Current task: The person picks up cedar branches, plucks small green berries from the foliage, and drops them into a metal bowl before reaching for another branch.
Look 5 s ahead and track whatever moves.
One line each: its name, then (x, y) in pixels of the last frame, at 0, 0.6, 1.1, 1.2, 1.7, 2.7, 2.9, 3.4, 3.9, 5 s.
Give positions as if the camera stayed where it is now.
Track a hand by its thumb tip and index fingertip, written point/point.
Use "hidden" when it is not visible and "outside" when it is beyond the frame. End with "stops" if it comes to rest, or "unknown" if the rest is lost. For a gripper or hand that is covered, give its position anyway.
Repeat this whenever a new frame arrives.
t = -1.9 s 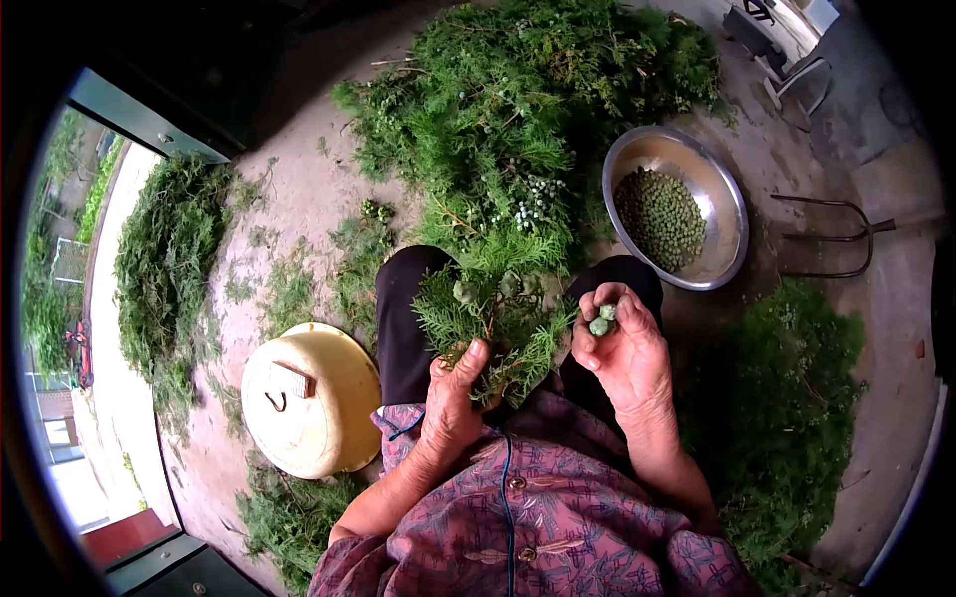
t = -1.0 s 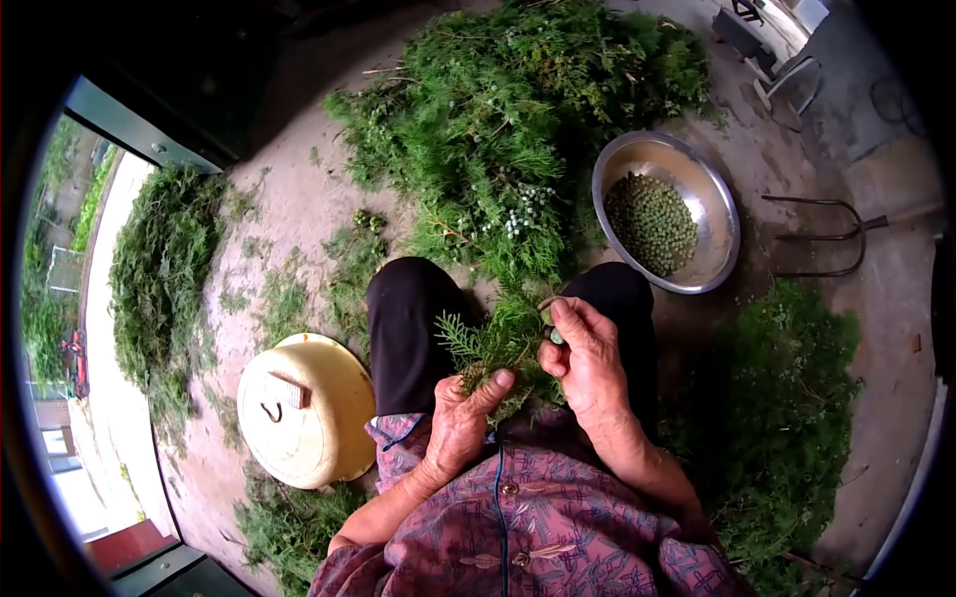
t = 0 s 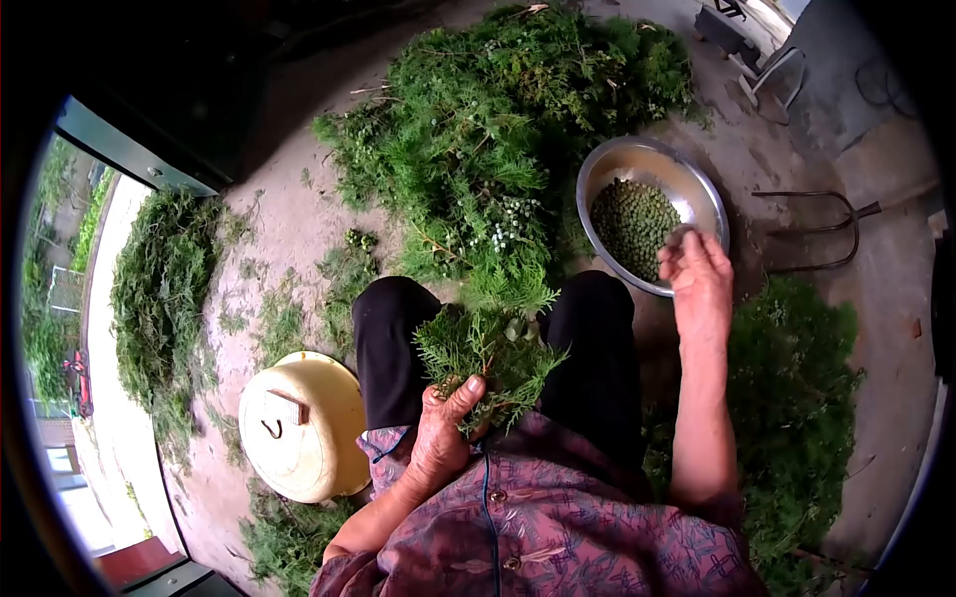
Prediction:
small cedar sprig: (485, 358) (484, 366) (481, 368) (474, 358) (490, 318) (471, 369) (451, 389) hidden hidden hidden
few green berries: hidden (523, 349) (603, 286) (622, 274) hidden hidden hidden hidden hidden hidden
left hand: (477, 377)/(491, 373) (480, 384)/(492, 388) (474, 390)/(487, 389) (473, 387)/(486, 379) (456, 388)/(454, 356) (454, 391)/(461, 370) (408, 401)/(416, 368) (191, 327)/(199, 308) (341, 197)/(350, 189) (328, 182)/(336, 181)
right hand: (686, 244)/(679, 237) (517, 361)/(521, 331) (612, 277)/(605, 268) (634, 261)/(625, 252) (721, 220)/(712, 214) (509, 302)/(501, 290) (553, 277)/(545, 269) (498, 302)/(491, 294) (503, 297)/(501, 294) (467, 281)/(475, 267)

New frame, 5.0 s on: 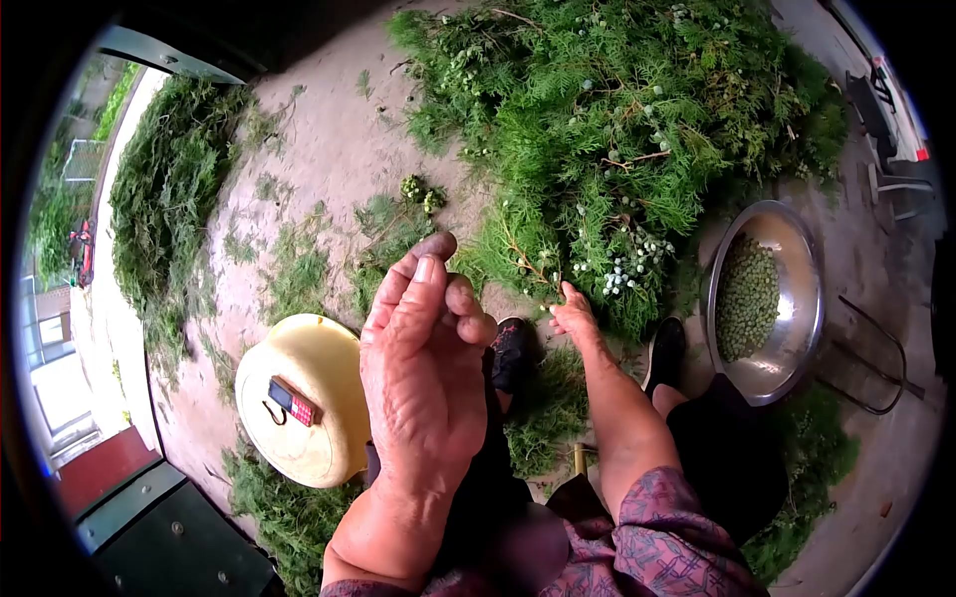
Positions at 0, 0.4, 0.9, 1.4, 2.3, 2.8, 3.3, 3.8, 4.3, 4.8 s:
large forked cedar branch with berries: (556, 257) (601, 253) (684, 318) (721, 544) (711, 572) (703, 574) (686, 582) (663, 581) (626, 566) (601, 556)
left hand: (427, 263)/(442, 241) (403, 268)/(418, 243) (358, 341)/(371, 329) outside/(596, 579) outside outside outside outside outside outside
right hand: (552, 306)/(564, 286) (602, 299)/(611, 305) (717, 347)/(710, 348) (793, 580)/(778, 574) outside/(671, 574) (668, 593)/(654, 573) (634, 585)/(627, 578) outside/(596, 589) (587, 584)/(590, 588) (606, 570)/(606, 566)

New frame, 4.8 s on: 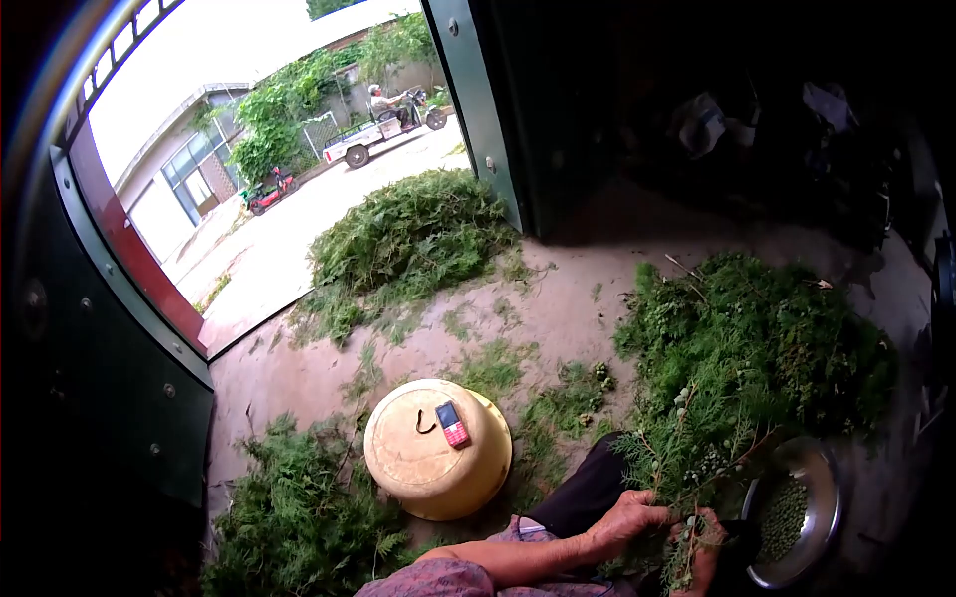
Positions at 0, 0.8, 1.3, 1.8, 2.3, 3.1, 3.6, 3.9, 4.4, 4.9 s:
large forked cedar branch with berries: (702, 455) (704, 452) (711, 476) (710, 477) (706, 459) (705, 460) (701, 447) (701, 448) (704, 455) (708, 489)
handful of green berries: hidden hidden hidden hidden (728, 511) (727, 524) (746, 518) (748, 526) hidden hidden
left hand: (678, 512)/(679, 516) (672, 482)/(669, 491) (681, 489)/(680, 500) (683, 492)/(683, 500) (675, 478)/(662, 493) (668, 483)/(661, 498) (662, 471)/(660, 488) (661, 469)/(661, 487) (663, 475)/(661, 493) (679, 504)/(673, 517)
right hand: (684, 525)/(686, 518) (731, 515)/(736, 505) (712, 523)/(711, 495) (712, 526)/(707, 506) (732, 514)/(730, 502) (715, 516)/(717, 511) (754, 520)/(756, 510) (732, 530)/(746, 512) (727, 515)/(735, 507) (749, 515)/(745, 513)

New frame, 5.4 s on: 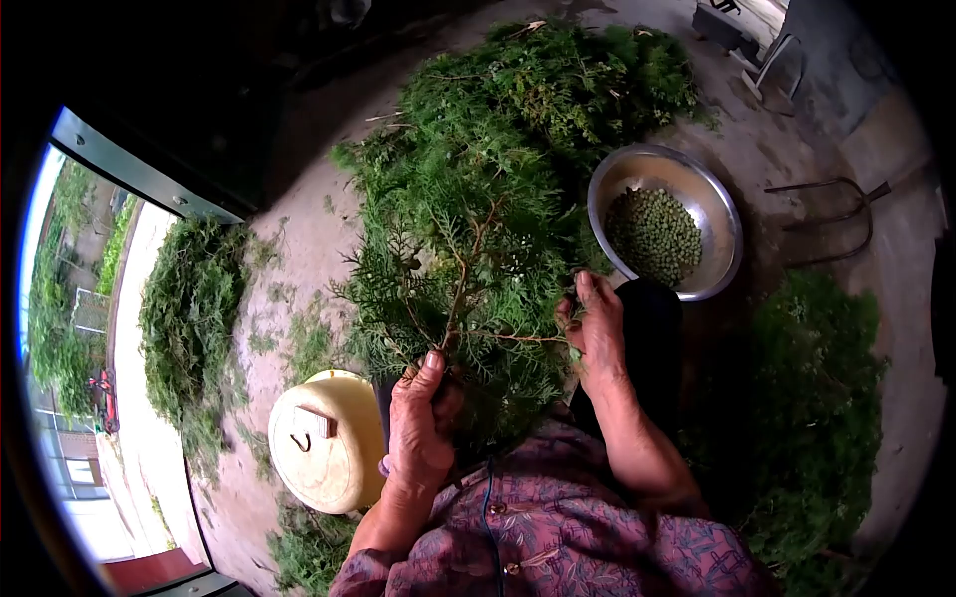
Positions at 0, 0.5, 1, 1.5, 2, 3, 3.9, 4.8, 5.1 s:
large forked cedar branch with berries: (456, 298) (436, 283) (426, 284) (393, 273) (388, 271) (415, 254) (415, 279) (398, 280) (406, 281)
handful of green berries: hidden (586, 309) (600, 283) hidden hidden hidden hidden hidden hidden
few green berries: hidden hidden hidden hidden (587, 332) (624, 288) hidden hidden hidden
left hand: (435, 354)/(446, 371) (409, 344)/(423, 361) (399, 338)/(414, 356) (370, 315)/(387, 325) (365, 315)/(390, 326) (364, 310)/(385, 323) (369, 322)/(386, 339) (341, 322)/(361, 338) (353, 321)/(370, 339)
right hand: (582, 275)/(576, 276) (564, 312)/(559, 295) (612, 263)/(603, 267) (524, 375)/(515, 369) (549, 330)/(553, 330) (630, 282)/(623, 277) (536, 340)/(525, 317) (540, 325)/(534, 316) (524, 340)/(512, 325)

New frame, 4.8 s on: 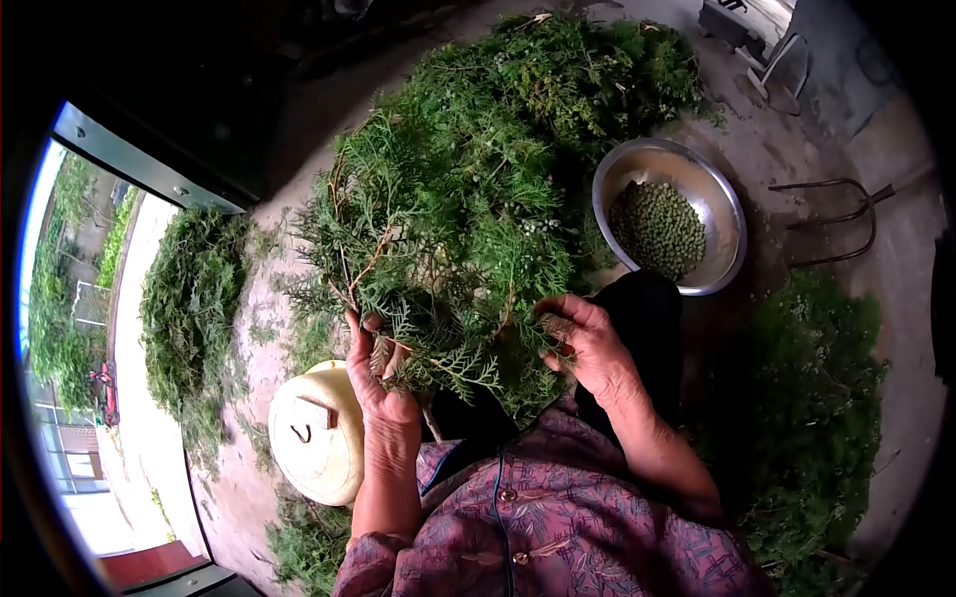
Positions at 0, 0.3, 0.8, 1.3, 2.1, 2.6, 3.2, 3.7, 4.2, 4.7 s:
large forked cedar branch with berries: (403, 269) (411, 270) (409, 270) (407, 280) (429, 264) (418, 283) (468, 284) (497, 284) (504, 289) (491, 225)
left hand: (344, 311)/(365, 328) (356, 311)/(373, 328) (355, 314)/(376, 331) (350, 322)/(374, 341) (411, 306)/(452, 304) (474, 319)/(491, 331) (483, 333)/(490, 325) (510, 352)/(512, 349) (508, 347)/(511, 334) (516, 281)/(518, 263)
right hand: (547, 317)/(540, 308) (530, 331)/(518, 316) (553, 327)/(540, 305) (583, 296)/(583, 292) (704, 204)/(690, 197) (492, 364)/(494, 326) (507, 357)/(507, 337) (504, 345)/(505, 330) (605, 275)/(602, 263) (603, 248)/(593, 233)

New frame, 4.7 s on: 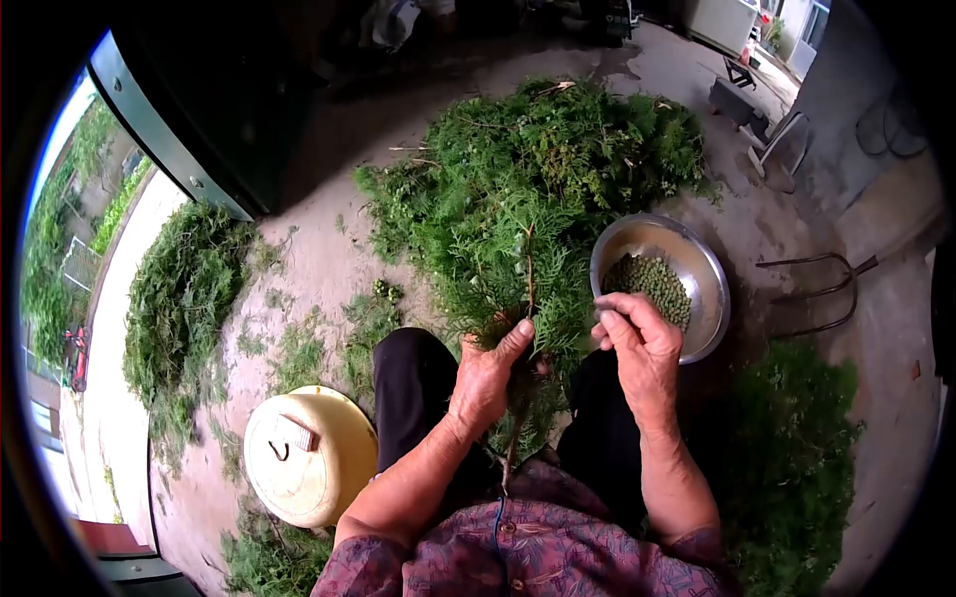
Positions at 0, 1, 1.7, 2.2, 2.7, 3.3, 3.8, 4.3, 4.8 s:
large forked cedar branch with berries: (515, 284) (507, 377) (513, 377) (509, 376) (512, 374) (513, 377) (508, 375) (509, 378) (509, 383)
handful of green berries: hidden hidden hidden (642, 402) (646, 388) (650, 371) (644, 374) (638, 377) (630, 381)
left hand: (532, 335)/(534, 320) (536, 421)/(555, 392) (541, 425)/(558, 392) (538, 425)/(554, 393) (541, 424)/(556, 391) (540, 430)/(558, 392) stops
right hand: (610, 315)/(603, 301) (611, 419)/(608, 403) (619, 418)/(622, 408) (641, 403)/(642, 399) (588, 382)/(599, 356) (629, 374)/(629, 367) (591, 380)/(595, 367) (593, 381)/(591, 369) (642, 369)/(625, 363)

